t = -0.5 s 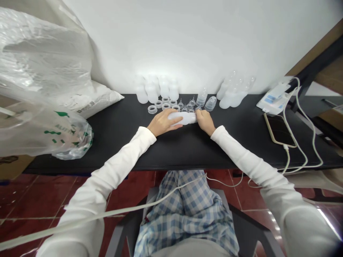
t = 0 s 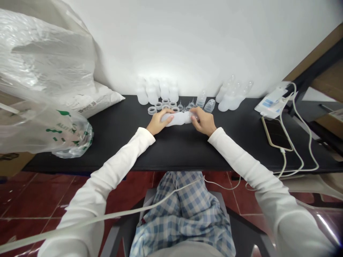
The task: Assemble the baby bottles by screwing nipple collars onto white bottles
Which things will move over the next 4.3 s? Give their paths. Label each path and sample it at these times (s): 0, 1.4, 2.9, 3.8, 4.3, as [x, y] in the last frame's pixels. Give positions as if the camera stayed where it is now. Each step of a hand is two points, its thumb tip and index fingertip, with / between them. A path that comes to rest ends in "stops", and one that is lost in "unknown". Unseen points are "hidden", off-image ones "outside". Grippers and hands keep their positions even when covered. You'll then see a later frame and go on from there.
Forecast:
white baby bottle with clear cap: [179, 119] [206, 109] hidden [243, 104] [243, 104]
white collar ring: [152, 110] [152, 110] [154, 110] [176, 111] [181, 111]
left hand: [174, 116]/[174, 113] [175, 120]/[177, 112] [156, 114]/[153, 110] [174, 107]/[177, 111] [178, 107]/[178, 111]
right hand: [189, 116]/[188, 112] [206, 104]/[217, 89] unknown

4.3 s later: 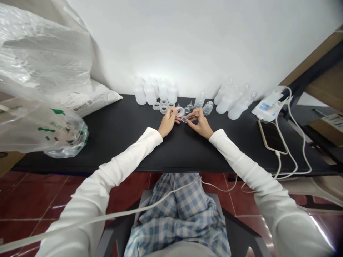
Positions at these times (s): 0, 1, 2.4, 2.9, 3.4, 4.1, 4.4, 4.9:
white collar ring: [180, 112] [187, 117] [184, 122] stops
left hand: [177, 108]/[177, 112] [186, 115]/[183, 115] [186, 121]/[182, 120] [186, 121]/[181, 121] [185, 121]/[181, 119] stops
right hand: [186, 120]/[189, 114] [187, 116]/[191, 117] [183, 120]/[187, 122] stops

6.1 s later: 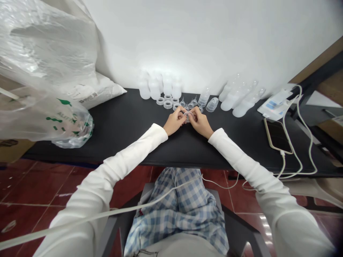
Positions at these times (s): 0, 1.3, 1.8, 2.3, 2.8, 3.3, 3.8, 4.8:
white baby bottle: [145, 89] [145, 89] [145, 89] [145, 89] [145, 89] [141, 86] [178, 109] [183, 117]
white collar ring: [187, 116] [188, 117] [188, 117] [185, 116] [195, 115] [193, 113] [191, 111] [197, 118]
clear silicone nipple: [188, 117] [188, 117] [189, 117] [187, 115] [198, 114] stops
left hand: [188, 116]/[186, 114] [189, 119]/[186, 116] [190, 116]/[186, 115] [188, 117]/[183, 114] [148, 98]/[133, 86] [147, 97]/[137, 91] [173, 115]/[176, 103] [182, 119]/[182, 112]
right hand: [186, 115]/[190, 116] [187, 116]/[189, 116] [186, 115]/[191, 116] [187, 116]/[188, 114] [195, 111]/[198, 111] [195, 109]/[198, 111] [194, 112]/[195, 107] [199, 108]/[197, 122]

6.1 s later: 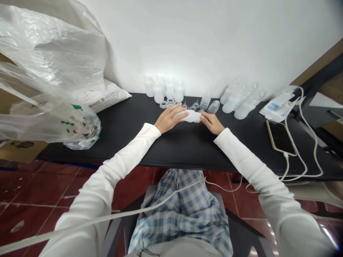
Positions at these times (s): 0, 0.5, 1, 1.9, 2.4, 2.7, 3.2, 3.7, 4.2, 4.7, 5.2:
white baby bottle: [186, 116] [187, 119] [185, 118] [182, 120] [177, 113] [176, 119] [174, 117] [187, 121] [182, 122] [189, 120] [183, 120]
white collar ring: [198, 117] [198, 119] [197, 117] [193, 120] [189, 112] [189, 118] [187, 118] [199, 121] [194, 122] [200, 119] [195, 120]
clear silicone nipple: hidden hidden [203, 117] [198, 120] [194, 112] [194, 118] [192, 118] hidden hidden hidden hidden
clear bottle cap: [214, 106] [214, 106] [213, 108] [226, 101] [200, 112] [197, 118] [194, 118] [204, 120] [198, 123] [204, 119] [202, 119]
left hand: [182, 120]/[188, 113] [183, 123]/[188, 112] [184, 123]/[185, 111] [181, 121]/[181, 114] [177, 115]/[177, 110] [176, 110]/[175, 116] [174, 103]/[178, 117] [187, 126]/[187, 115] [181, 107]/[181, 120] [189, 120]/[188, 116] [177, 107]/[179, 115]
right hand: [200, 117]/[196, 120] [192, 124]/[195, 120] [211, 107]/[207, 101] [225, 100]/[227, 96] [202, 111]/[201, 108] [193, 123]/[197, 116] [190, 123]/[192, 116] [205, 106]/[201, 120] [196, 120]/[192, 117] [206, 106]/[200, 114] [195, 117]/[196, 117]

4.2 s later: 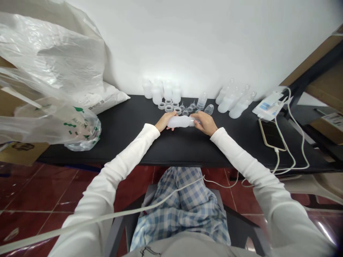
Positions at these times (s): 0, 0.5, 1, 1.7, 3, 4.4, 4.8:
white baby bottle: [180, 122] [186, 120] [180, 120] [178, 120] [181, 120] [231, 108] [227, 111]
white collar ring: [191, 122] [197, 119] [192, 119] [188, 119] [191, 116] hidden hidden
clear bottle cap: [195, 122] [201, 119] [198, 118] [194, 120] [198, 115] [241, 99] [240, 99]
left hand: [178, 108]/[179, 120] [187, 120]/[186, 116] [175, 108]/[177, 115] [172, 107]/[173, 114] [175, 110]/[176, 116] [174, 117]/[176, 111] [175, 119]/[178, 109]
right hand: [193, 120]/[189, 117] [202, 106]/[196, 114] [192, 116]/[193, 117] [187, 124]/[189, 114] [193, 116]/[194, 112] [233, 99]/[241, 92] [229, 102]/[233, 96]

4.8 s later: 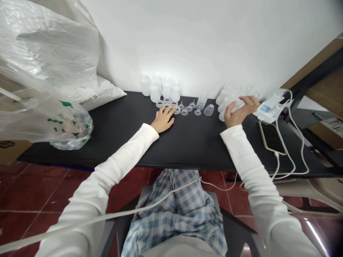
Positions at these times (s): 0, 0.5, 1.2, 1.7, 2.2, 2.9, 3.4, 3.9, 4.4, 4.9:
white collar ring: [176, 110] [174, 116] [176, 117] [175, 115] [178, 115] [185, 117] [181, 118] [182, 119] [182, 118] [184, 115]
clear silicone nipple: [184, 111] [184, 111] [184, 112] [187, 113] [183, 120] [186, 117] [182, 119] [182, 120] [183, 118] [184, 116]
left hand: [173, 118]/[177, 109] [175, 120]/[175, 118] [177, 121]/[176, 119] [176, 112]/[174, 115] [178, 108]/[178, 114] [187, 119]/[182, 115] [184, 117]/[181, 115] [184, 119]/[182, 117] [183, 117]/[184, 117] [185, 120]/[184, 114]
right hand: [230, 103]/[235, 97] [193, 118]/[186, 112] [189, 119]/[182, 113] [187, 117]/[183, 114] [184, 120]/[183, 117] [184, 117]/[189, 114] [182, 117]/[185, 116] [180, 121]/[184, 120] [181, 118]/[185, 118] [184, 115]/[187, 117]

